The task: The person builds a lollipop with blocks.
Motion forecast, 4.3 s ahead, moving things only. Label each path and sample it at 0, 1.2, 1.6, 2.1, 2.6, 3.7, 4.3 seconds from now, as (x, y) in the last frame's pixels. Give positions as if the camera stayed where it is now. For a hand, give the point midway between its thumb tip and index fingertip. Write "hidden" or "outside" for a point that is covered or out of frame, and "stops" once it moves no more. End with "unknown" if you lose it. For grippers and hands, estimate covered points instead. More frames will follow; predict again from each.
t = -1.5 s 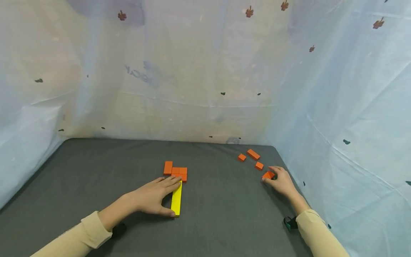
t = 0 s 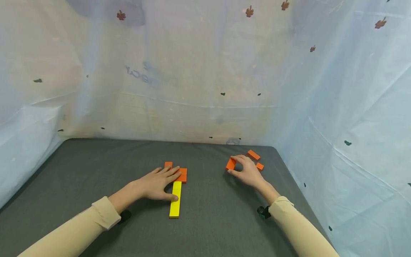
orange rectangular block: (231, 164) (192, 170) stops
right hand: (227, 164) (187, 170) (185, 170) (185, 170) (185, 171) (234, 157) (239, 159)

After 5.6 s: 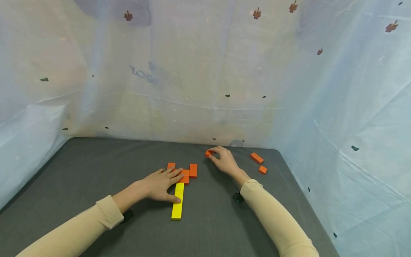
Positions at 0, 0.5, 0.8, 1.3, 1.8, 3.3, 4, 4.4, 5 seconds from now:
small orange square block: (209, 153) (188, 157) (182, 160) (179, 164) stops
right hand: (205, 154) (185, 158) (179, 160) (176, 163) (177, 163) (177, 165) (198, 158) (228, 159) (255, 165)

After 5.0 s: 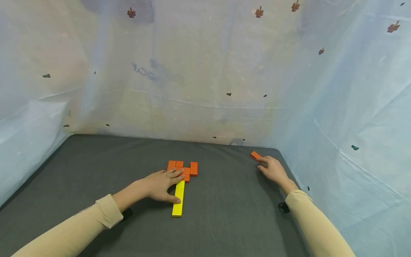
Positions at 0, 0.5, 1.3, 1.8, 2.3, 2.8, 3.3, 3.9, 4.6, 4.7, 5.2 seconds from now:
small orange square block: (263, 168) (263, 168) (252, 163) (230, 158) (209, 155) (193, 160) (187, 162) stops
right hand: (255, 164) (260, 169) (250, 164) (227, 159) (206, 156) (189, 160) (183, 162) (183, 163) (183, 164) (183, 164) (190, 156)

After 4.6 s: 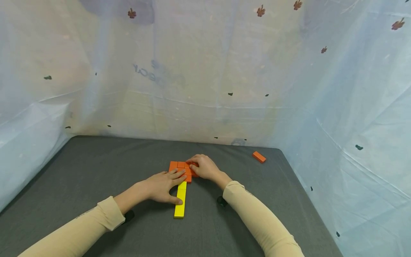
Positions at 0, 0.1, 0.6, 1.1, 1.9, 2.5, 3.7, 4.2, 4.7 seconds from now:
orange rectangular block: (259, 156) (259, 156) (259, 156) (259, 156) (259, 157) (260, 157) (248, 153) (228, 149) (207, 153)
right hand: (185, 165) (185, 164) (191, 156) (219, 148) (258, 150) (259, 157) (249, 154) (229, 150) (207, 154)

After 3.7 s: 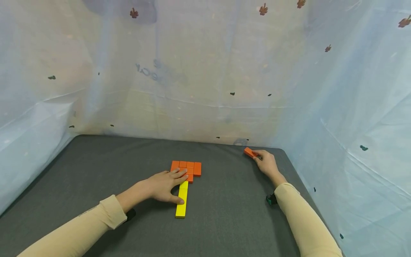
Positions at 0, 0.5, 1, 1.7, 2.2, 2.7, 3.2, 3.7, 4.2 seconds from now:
orange rectangular block: (250, 153) (230, 149) (209, 153) (189, 157) stops
right hand: (251, 154) (231, 150) (209, 154) (189, 158) stops

